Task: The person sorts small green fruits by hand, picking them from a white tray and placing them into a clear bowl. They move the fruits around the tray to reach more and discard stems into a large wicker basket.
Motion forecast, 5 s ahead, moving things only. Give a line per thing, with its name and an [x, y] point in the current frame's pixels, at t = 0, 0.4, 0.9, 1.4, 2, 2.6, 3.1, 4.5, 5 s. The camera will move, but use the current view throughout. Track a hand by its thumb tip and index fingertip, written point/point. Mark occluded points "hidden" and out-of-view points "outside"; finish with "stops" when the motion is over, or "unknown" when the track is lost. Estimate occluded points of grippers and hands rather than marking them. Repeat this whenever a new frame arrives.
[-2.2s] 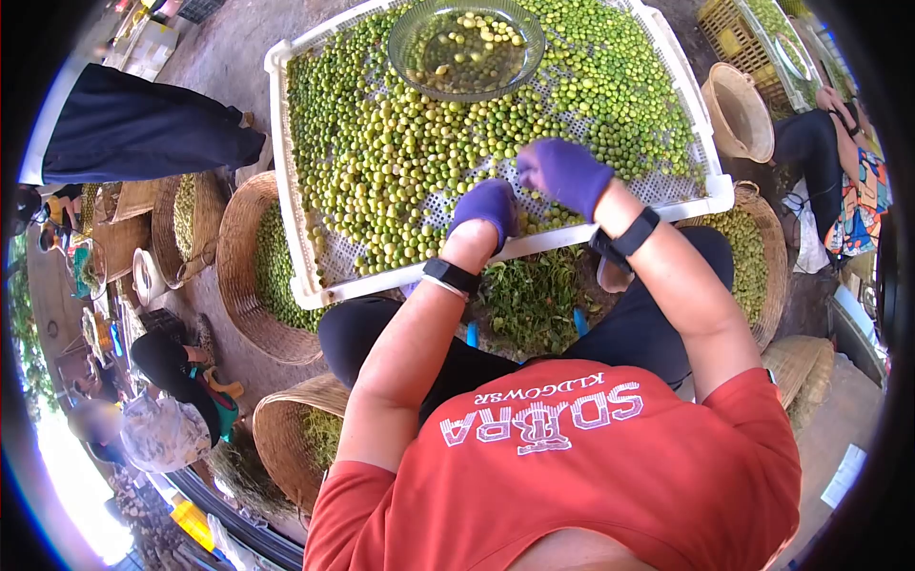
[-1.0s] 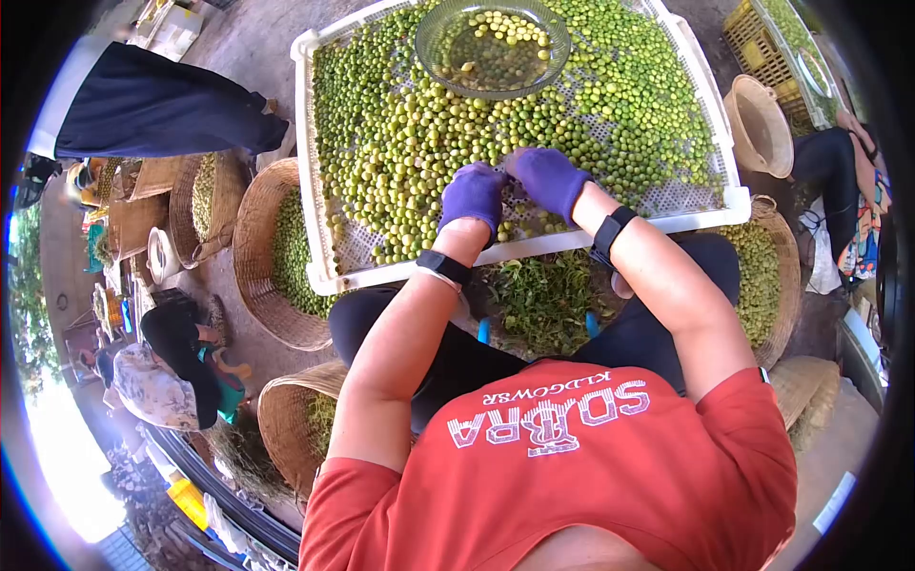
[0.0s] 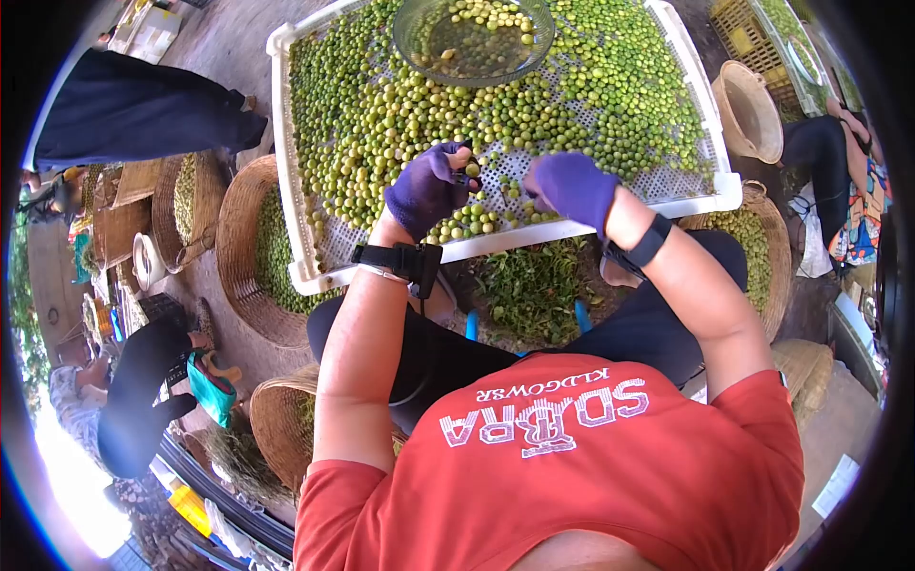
left hand: [467, 175]/[471, 161] [484, 213]/[493, 200] [509, 205]/[523, 189] [522, 212]/[529, 209] [507, 208]/[505, 196] [502, 150]/[508, 140] [495, 150]/[491, 142] [429, 138]/[431, 135] [461, 172]/[458, 159]
right hand: [541, 183]/[539, 182] [561, 189]/[559, 188] [565, 191]/[564, 182] [554, 166]/[552, 155] [551, 151]/[553, 139] [536, 116]/[536, 110] [548, 150]/[552, 136] [484, 134]/[480, 134] [506, 145]/[510, 139]

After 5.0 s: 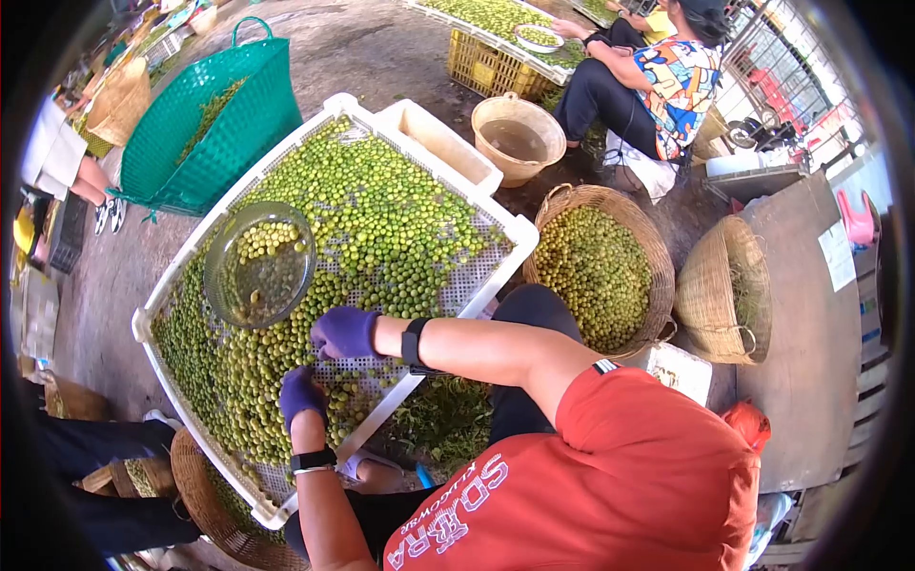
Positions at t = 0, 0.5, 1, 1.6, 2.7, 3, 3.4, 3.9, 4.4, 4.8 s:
left hand: [317, 383]/[310, 374] [273, 382]/[278, 380] [328, 400]/[322, 389] [307, 402]/[303, 394] [325, 394]/[319, 381] [313, 388]/[309, 372] [305, 389]/[296, 372] [327, 429]/[325, 411] [338, 428]/[336, 416] [314, 421]/[311, 409]
right hand: [327, 351]/[327, 343] [320, 292]/[317, 294] [332, 362]/[328, 352] [353, 342]/[351, 338] [323, 371]/[325, 370] [336, 367]/[334, 363] [350, 392]/[344, 390] [345, 407]/[342, 405] [335, 392]/[329, 388] [350, 412]/[345, 403]

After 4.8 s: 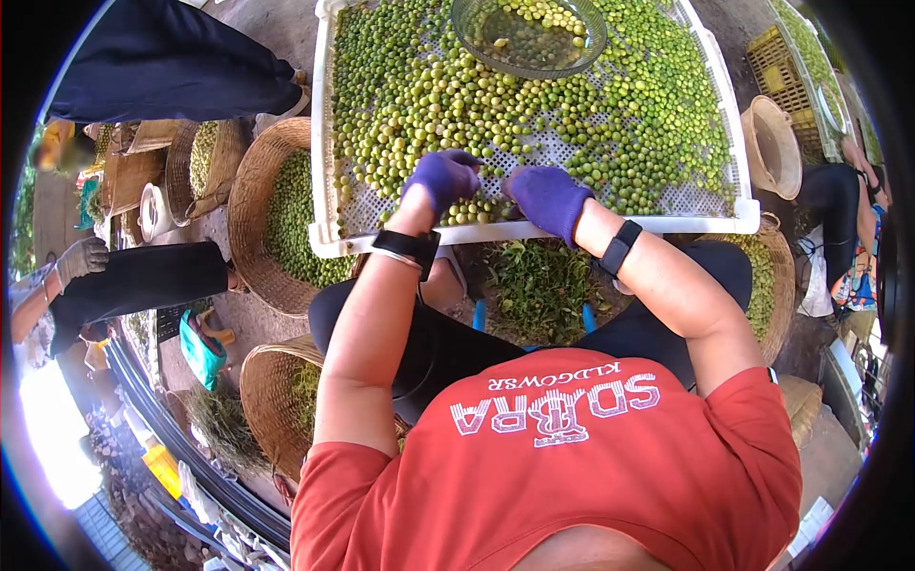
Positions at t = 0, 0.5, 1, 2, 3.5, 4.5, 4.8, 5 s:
handful of small yellow-green fruits: hidden hidden hidden [489, 196] hidden hidden [434, 166] [440, 170]
left hand: [474, 185]/[477, 173] [482, 221]/[493, 213] [470, 206]/[475, 203] [486, 199]/[492, 184] [450, 222]/[466, 209] [462, 191]/[471, 173] [446, 165]/[449, 163] [440, 149]/[445, 154]
right hand: [518, 205]/[519, 194] [537, 164]/[536, 162] [559, 181]/[559, 173] [577, 110]/[582, 89] [509, 162]/[504, 159] [502, 140]/[500, 138] [499, 142]/[499, 137] [487, 153]/[485, 152]

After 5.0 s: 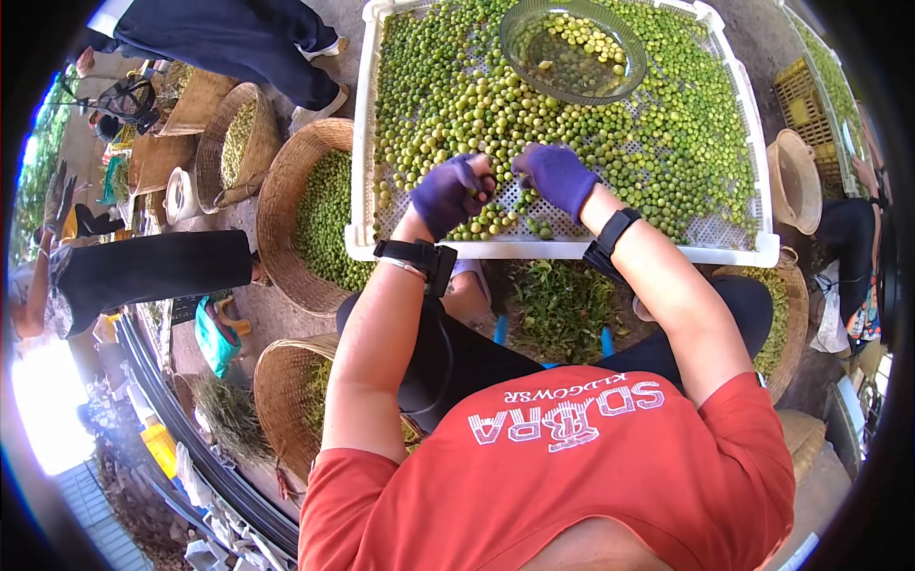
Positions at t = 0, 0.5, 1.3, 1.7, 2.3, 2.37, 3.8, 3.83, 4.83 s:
handful of small yellow-green fruits: [483, 186] [509, 135] [545, 66] hidden hidden hidden hidden hidden hidden
left hand: [485, 165]/[489, 171] [501, 231]/[506, 215] [535, 88]/[536, 77] [504, 175]/[516, 166] [499, 182]/[509, 169] [503, 182]/[512, 169] [440, 212]/[440, 198] [443, 217]/[445, 198] [450, 227]/[453, 224]
right hand: [528, 173]/[525, 171] [521, 170]/[520, 166] [572, 147]/[577, 142] [555, 150]/[560, 141] [596, 162]/[593, 155] [598, 163]/[596, 155] [486, 185]/[484, 183] [485, 188]/[483, 185] [506, 221]/[508, 220]

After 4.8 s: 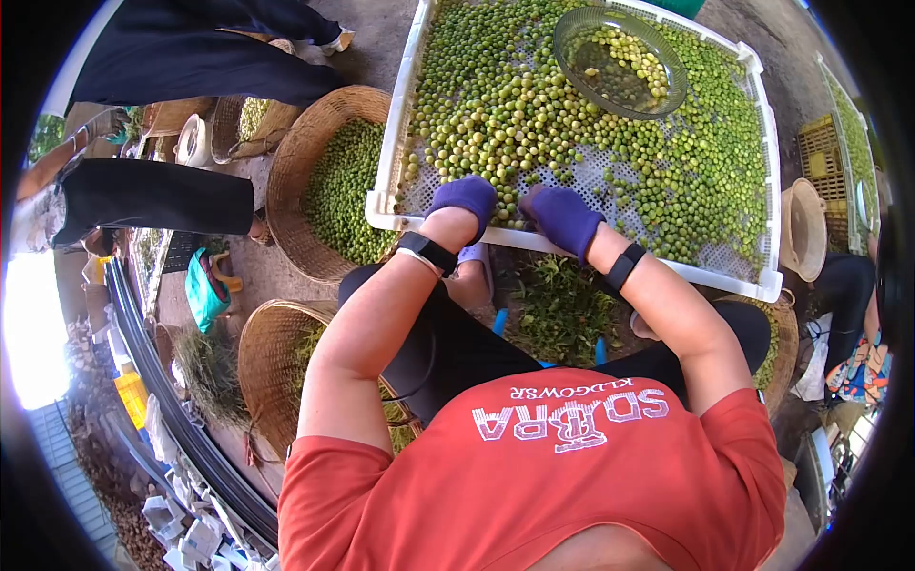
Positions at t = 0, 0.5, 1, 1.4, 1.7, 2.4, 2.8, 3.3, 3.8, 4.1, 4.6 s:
handful of small yellow-green fruits: hidden hidden [497, 195] [493, 184] [490, 176] hidden hidden [457, 174] hidden hidden hidden
left hand: [475, 209]/[479, 207] [464, 198]/[467, 184] [496, 203]/[503, 189] [496, 210]/[492, 205] [490, 193]/[495, 189] [460, 208]/[461, 206] [479, 207]/[479, 207] [458, 181]/[461, 175] [484, 195]/[485, 182] [466, 187]/[473, 173] [483, 192]/[483, 190]
right hand: [533, 213]/[534, 212] [506, 195]/[504, 195] [552, 144]/[554, 137] [546, 167]/[547, 164] [546, 167]/[542, 166] [527, 171]/[526, 162] [528, 203]/[522, 190] [537, 208]/[529, 195] [539, 212]/[533, 203] [577, 122]/[573, 83] [504, 147]/[499, 127]

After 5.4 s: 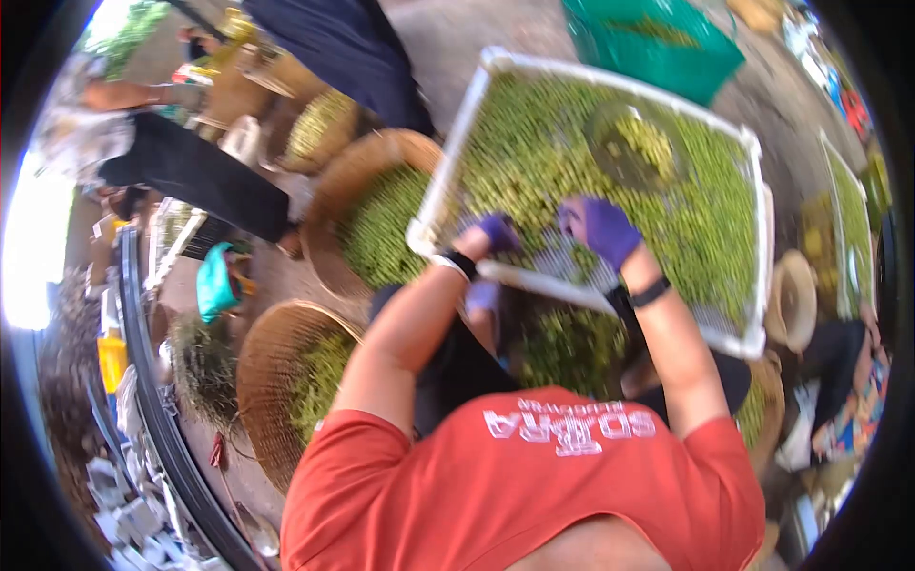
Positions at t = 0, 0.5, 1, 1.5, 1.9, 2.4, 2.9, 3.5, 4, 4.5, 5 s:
handful of small yellow-green fruits: hidden [470, 204] [484, 214] [497, 223] [484, 218] [501, 215] [518, 212] [629, 151] hidden hidden hidden
left hand: [513, 241]/[510, 236] [472, 195]/[473, 201] [485, 234]/[491, 225] [489, 230]/[496, 231] [478, 227]/[482, 223] [498, 245]/[507, 239] [509, 219]/[517, 218] [628, 153]/[626, 132] [471, 226]/[475, 216] [470, 250]/[475, 244] [492, 239]/[497, 234]
right hand: [567, 220]/[565, 214] [533, 252]/[534, 242] [536, 216]/[535, 214] [549, 209]/[546, 204] [547, 227]/[541, 219] [537, 233]/[534, 230] [620, 168]/[620, 154] [568, 234]/[569, 232] [569, 228]/[571, 224] [561, 232]/[559, 234] [589, 199]/[589, 196]

